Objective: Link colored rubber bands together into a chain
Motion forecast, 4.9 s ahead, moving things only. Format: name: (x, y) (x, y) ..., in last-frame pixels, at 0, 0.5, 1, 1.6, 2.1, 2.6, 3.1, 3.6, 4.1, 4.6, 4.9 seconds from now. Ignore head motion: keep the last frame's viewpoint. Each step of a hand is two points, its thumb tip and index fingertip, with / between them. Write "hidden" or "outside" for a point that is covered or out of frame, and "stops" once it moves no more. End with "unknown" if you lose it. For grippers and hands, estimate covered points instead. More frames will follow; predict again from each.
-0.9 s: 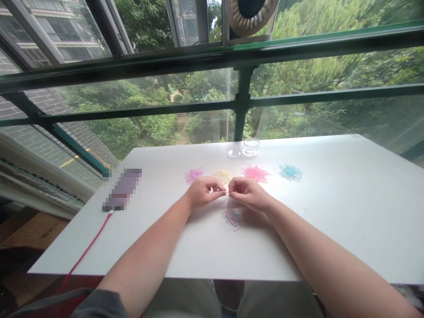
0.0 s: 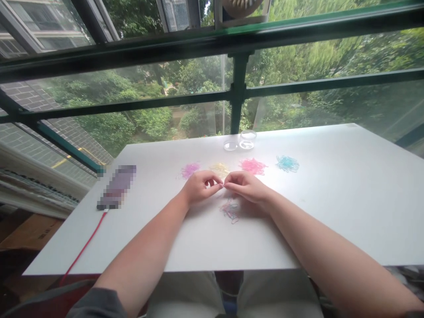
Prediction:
pink rubber band: (223, 185) (224, 186) (224, 187) (224, 185) (224, 176) (223, 180) (227, 184) (227, 185) (231, 182) (229, 184) (234, 178)
left hand: (222, 186)/(222, 187) (222, 187)/(222, 186) (223, 187)/(222, 188) (222, 186)/(222, 185) (216, 177)/(215, 176) (220, 182)/(219, 180) (225, 188)/(224, 185) (226, 189)/(225, 187) (228, 191)/(226, 192) (225, 188)/(225, 189) (225, 188)/(224, 191)
right hand: (225, 186)/(227, 189) (225, 188)/(227, 191) (224, 189)/(227, 192) (227, 186)/(229, 188) (231, 175)/(234, 178) (226, 182)/(227, 183) (227, 182)/(230, 184) (227, 183)/(231, 185) (236, 177)/(238, 180) (233, 183)/(236, 185) (242, 171)/(245, 175)

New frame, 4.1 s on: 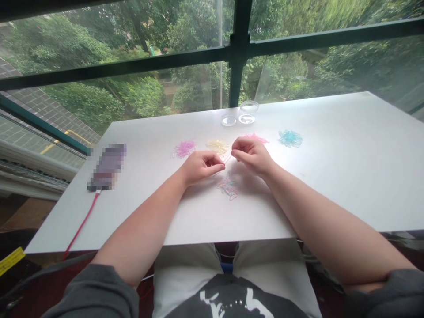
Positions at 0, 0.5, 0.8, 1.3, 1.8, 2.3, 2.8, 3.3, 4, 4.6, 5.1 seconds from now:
pink rubber band: (229, 159) (227, 161) (231, 154) (224, 167) (225, 167) (233, 155) (246, 144) hidden hidden hidden hidden
left hand: (225, 169)/(223, 169) (222, 165)/(222, 166) (222, 166)/(221, 169) (221, 172)/(223, 169) (221, 171)/(222, 172) (217, 160)/(216, 163) (218, 164)/(220, 165) (218, 164)/(218, 167) (215, 169)/(220, 167) (218, 177)/(223, 173) (215, 168)/(214, 170)
right hand: (233, 153)/(236, 156) (230, 160)/(233, 162) (241, 147)/(244, 150) (226, 166)/(227, 170) (230, 165)/(230, 169) (238, 153)/(240, 156) (249, 145)/(248, 149) (261, 145)/(259, 147) unknown

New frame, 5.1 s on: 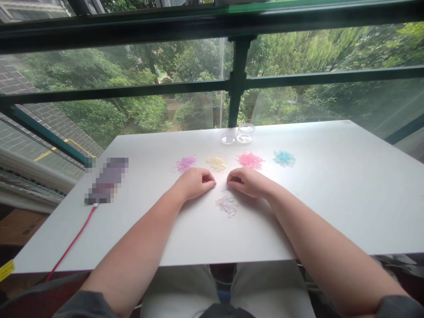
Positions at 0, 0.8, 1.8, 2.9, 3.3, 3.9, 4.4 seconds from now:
left hand: (215, 184)/(214, 186) (224, 188)/(224, 189) (221, 181)/(221, 186) (223, 183)/(222, 183) (222, 182)/(222, 184) stops

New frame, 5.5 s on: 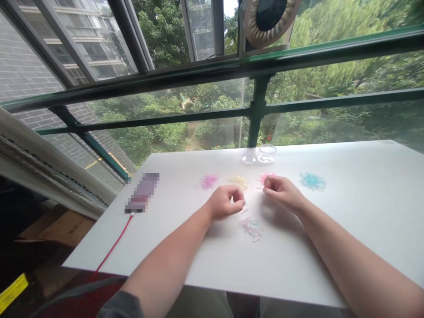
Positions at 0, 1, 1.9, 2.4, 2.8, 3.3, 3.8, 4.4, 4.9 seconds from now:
purple rubber band: (245, 204) (250, 203) (236, 194) (229, 189) (235, 193) (244, 195) (246, 196) (245, 198) (240, 193)
left hand: (244, 205)/(243, 205) (249, 204)/(248, 205) (237, 193)/(235, 195) (230, 187)/(229, 188) (234, 193)/(233, 194) (242, 197)/(240, 197) (246, 200)/(244, 199) (243, 199)/(242, 198) (239, 194)/(239, 194)
right hand: (264, 193)/(270, 195) (257, 205)/(263, 204) (260, 197)/(265, 197) (258, 197)/(263, 197) (251, 199)/(251, 201) (246, 197)/(248, 199) (247, 197)/(246, 197) (252, 190)/(253, 192) (251, 190)/(250, 190)

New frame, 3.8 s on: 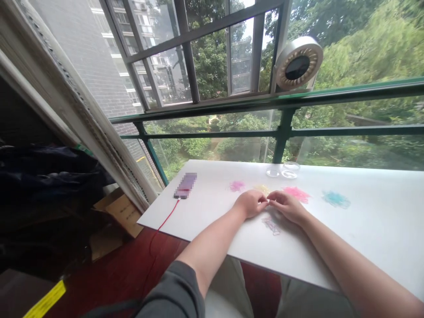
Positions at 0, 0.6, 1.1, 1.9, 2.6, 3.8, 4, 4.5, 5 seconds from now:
purple rubber band: (269, 201) (268, 204) (264, 199) (237, 188) hidden hidden hidden hidden hidden
left hand: (269, 205)/(267, 205) (266, 204)/(265, 203) (263, 200)/(263, 200) (238, 189)/(239, 190) (254, 200)/(252, 198) (265, 201)/(265, 202) stops
right hand: (270, 202)/(269, 202) (275, 198)/(276, 200) (275, 198)/(274, 198) (287, 192)/(288, 199) (270, 205)/(268, 207) (269, 201)/(266, 202) (271, 201)/(266, 203) (276, 201)/(274, 202) (273, 202)/(273, 205)

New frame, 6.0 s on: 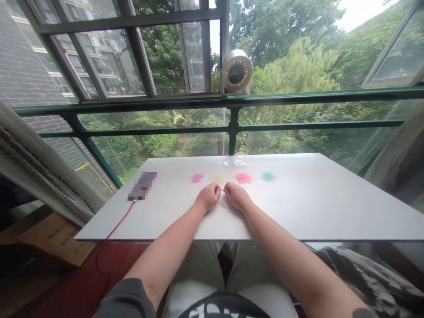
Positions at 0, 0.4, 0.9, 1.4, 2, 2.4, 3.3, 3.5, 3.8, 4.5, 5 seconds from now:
purple rubber band: hidden hidden hidden (224, 194) (226, 193) (225, 194) (224, 191) (225, 192) (223, 192) (194, 179) (193, 180)
left hand: (220, 190)/(220, 192) (221, 192)/(222, 194) (219, 189)/(220, 194) (222, 190)/(222, 197) (224, 194)/(223, 194) (223, 194)/(223, 195) (223, 193)/(224, 194) (223, 193)/(224, 194) (221, 192)/(223, 193) (195, 180)/(195, 181) (193, 180)/(194, 181)

